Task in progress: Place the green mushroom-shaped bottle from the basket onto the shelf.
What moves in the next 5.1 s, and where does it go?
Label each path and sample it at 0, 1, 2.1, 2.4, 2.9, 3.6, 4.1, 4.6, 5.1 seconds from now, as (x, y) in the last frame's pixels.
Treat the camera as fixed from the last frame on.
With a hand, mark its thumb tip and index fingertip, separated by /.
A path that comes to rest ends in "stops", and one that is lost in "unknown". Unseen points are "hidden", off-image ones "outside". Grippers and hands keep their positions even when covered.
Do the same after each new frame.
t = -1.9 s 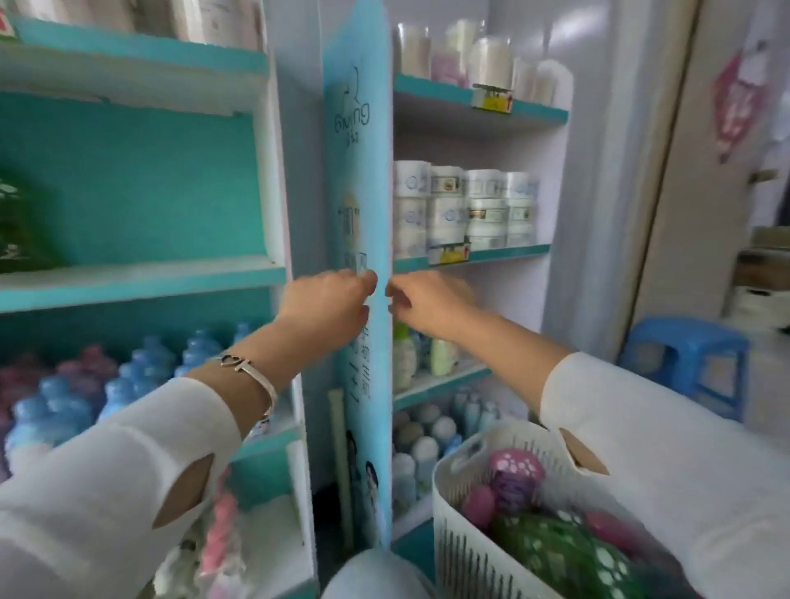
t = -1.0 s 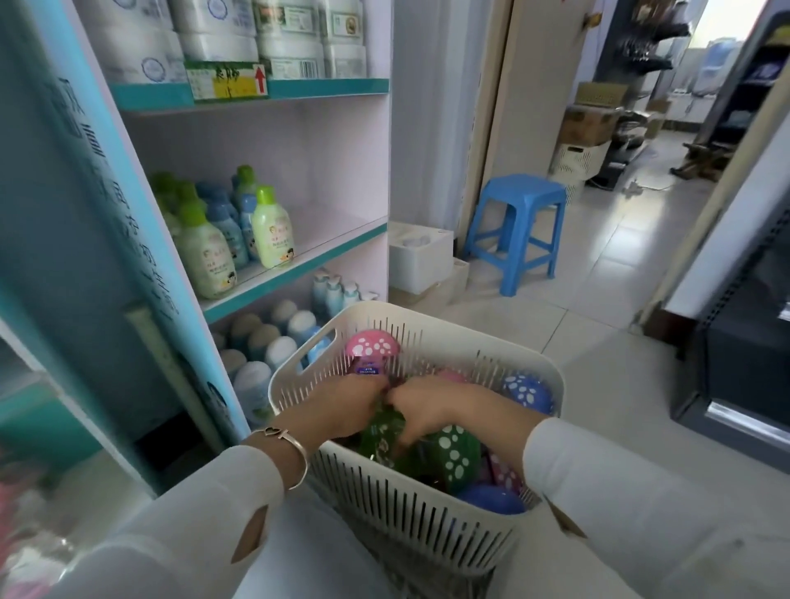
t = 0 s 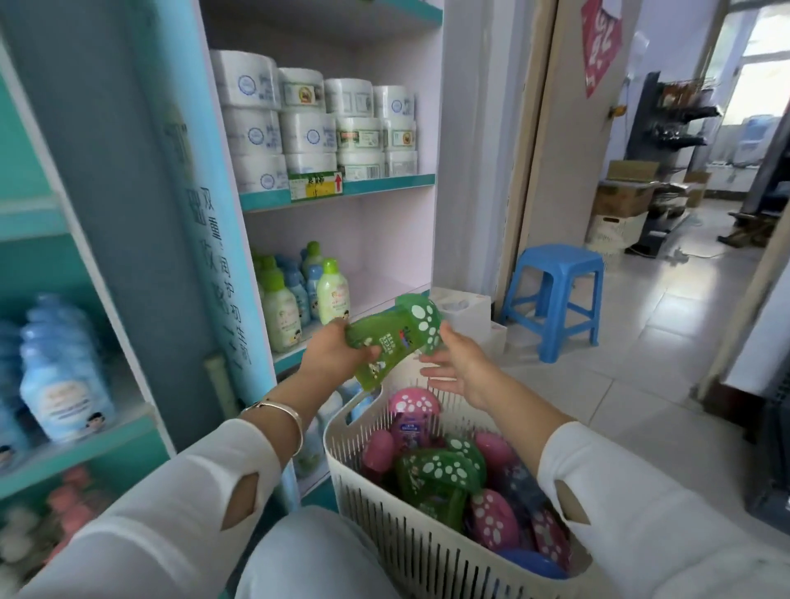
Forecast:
green mushroom-shaped bottle: (393, 337) outside outside outside outside stops
green mushroom-shaped bottle: (434, 484) (434, 484) (434, 484) (434, 484) (434, 484) (434, 484) (441, 487) (435, 401) (370, 346)
left hand: (380, 348)/(358, 335) outside outside outside outside (358, 367)/(362, 351) (417, 433)/(414, 428) (413, 418)/(408, 404) (375, 354)/(363, 328)
right hand: (439, 321)/(425, 336) outside outside outside outside (414, 363)/(413, 353) (425, 478)/(426, 461) (422, 384)/(425, 347) (372, 318)/(380, 286)

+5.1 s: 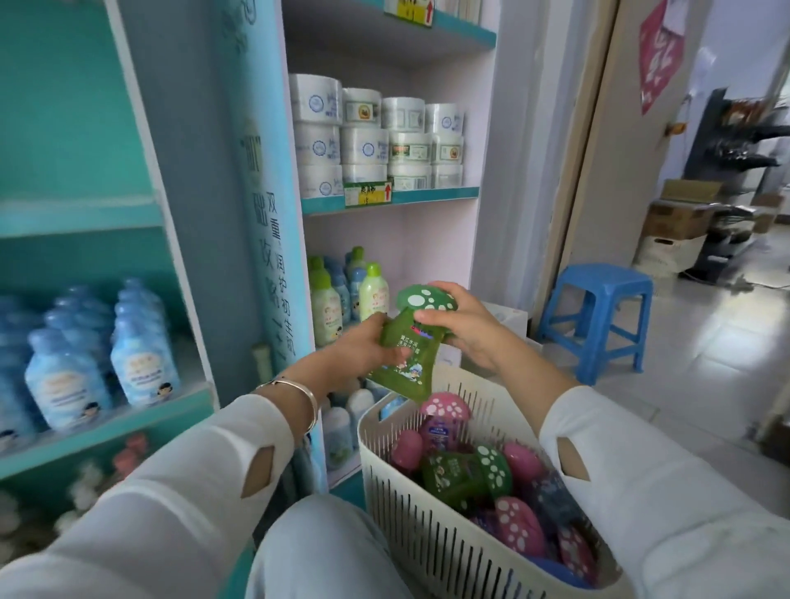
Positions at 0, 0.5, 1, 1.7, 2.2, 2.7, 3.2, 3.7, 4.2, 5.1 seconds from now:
green mushroom-shaped bottle: (411, 340) (226, 217) outside outside outside outside stops
green mushroom-shaped bottle: (467, 477) (467, 477) (467, 477) (467, 477) (467, 477) (467, 477) (467, 477) (467, 477) (447, 473) (437, 372)
left hand: (413, 351)/(403, 327) (231, 237)/(209, 208) outside outside outside outside (290, 310)/(299, 296) (417, 401)/(422, 389) (422, 424)/(424, 415) (426, 386)/(409, 360)
right hand: (412, 318)/(421, 289) (236, 258)/(239, 235) outside outside outside outside (356, 323)/(352, 315) (448, 421)/(446, 410) (465, 500)/(439, 445) (447, 390)/(445, 326)

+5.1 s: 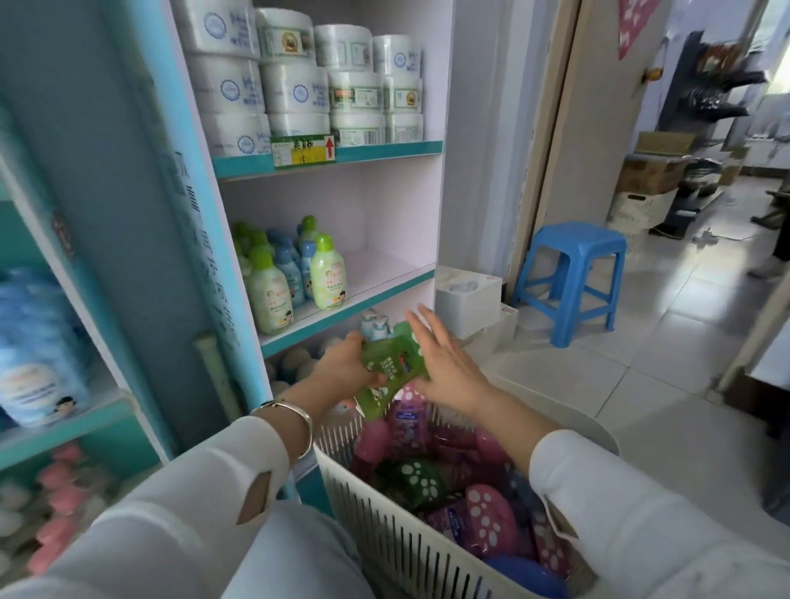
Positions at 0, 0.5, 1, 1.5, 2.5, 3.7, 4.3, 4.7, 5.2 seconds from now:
green mushroom-shaped bottle: (391, 367) (296, 279) outside outside outside hidden hidden hidden hidden
left hand: (386, 377)/(366, 347) (296, 298)/(269, 279) outside unknown
right hand: (411, 378)/(405, 306) (295, 295)/(295, 290) outside outside outside (366, 340)/(363, 331) (404, 436)/(399, 427) (406, 469)/(410, 451) (410, 480)/(418, 456)

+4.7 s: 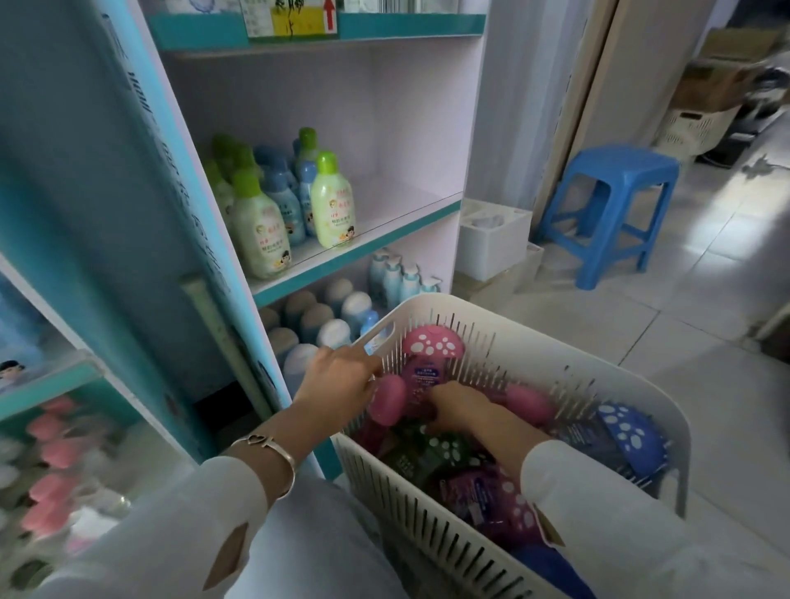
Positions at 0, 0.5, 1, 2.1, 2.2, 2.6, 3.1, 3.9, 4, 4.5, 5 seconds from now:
green mushroom-shaped bottle: (428, 455) (428, 450) (417, 441) (205, 288) (72, 239) hidden hidden outside outside outside outside
left hand: (379, 370)/(386, 361) (380, 370)/(385, 367) (384, 381)/(391, 372) (242, 305)/(230, 264) (132, 272)/(117, 227) unknown
right hand: (426, 430)/(429, 409) (429, 442)/(438, 414) (416, 444)/(418, 413) (221, 205)/(245, 150) (122, 179)/(157, 133) unknown

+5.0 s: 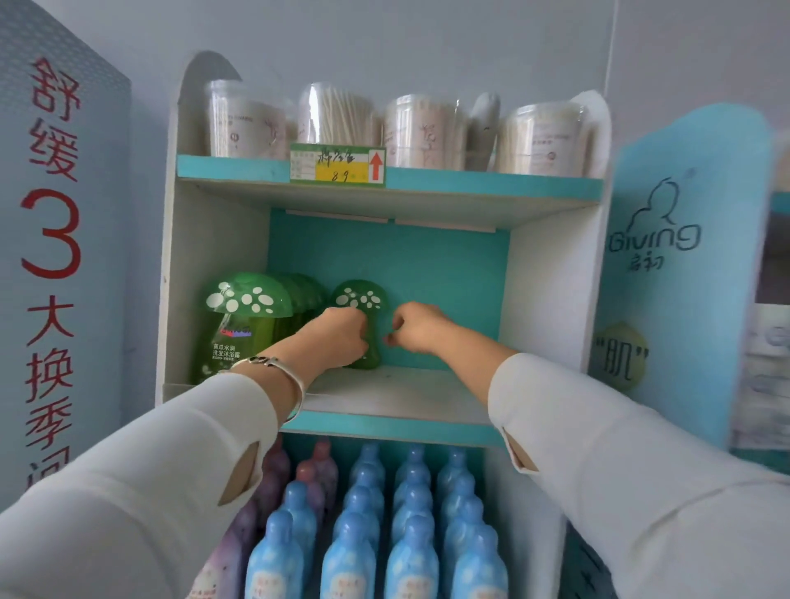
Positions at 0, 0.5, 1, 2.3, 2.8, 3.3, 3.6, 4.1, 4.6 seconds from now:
left hand: (361, 338)/(360, 332) (537, 414)/(530, 404) outside outside outside outside outside outside outside
right hand: (380, 337)/(394, 331) (565, 431)/(561, 417) outside outside outside outside outside outside outside

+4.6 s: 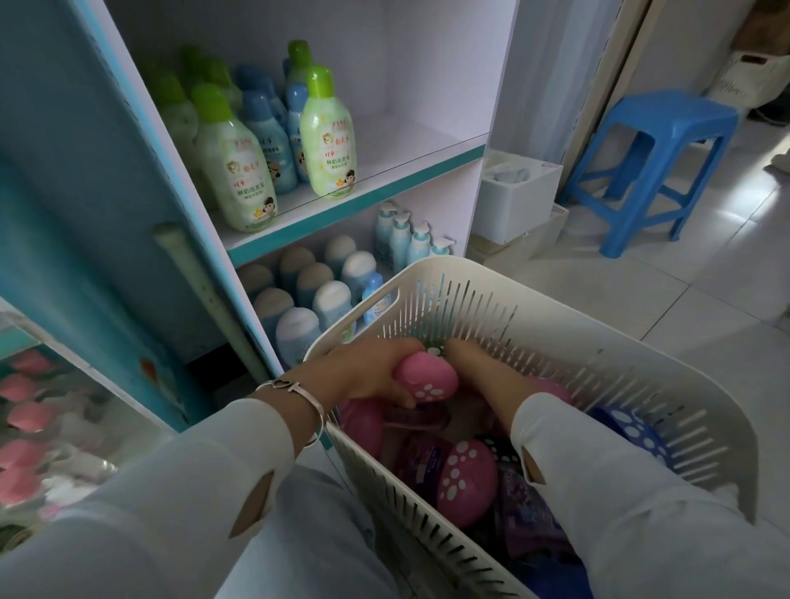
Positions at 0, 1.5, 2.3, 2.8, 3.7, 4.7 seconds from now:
green mushroom-shaped bottle: (433, 350) (436, 325) (20, 225) hidden hidden hidden
pink mushroom-shaped bottle: (421, 380) (442, 432) stops
left hand: (413, 406)/(426, 358) (423, 356)/(442, 312) (43, 282)/(18, 180) unknown
right hand: (445, 356)/(447, 350) (427, 310)/(445, 271) outside unknown

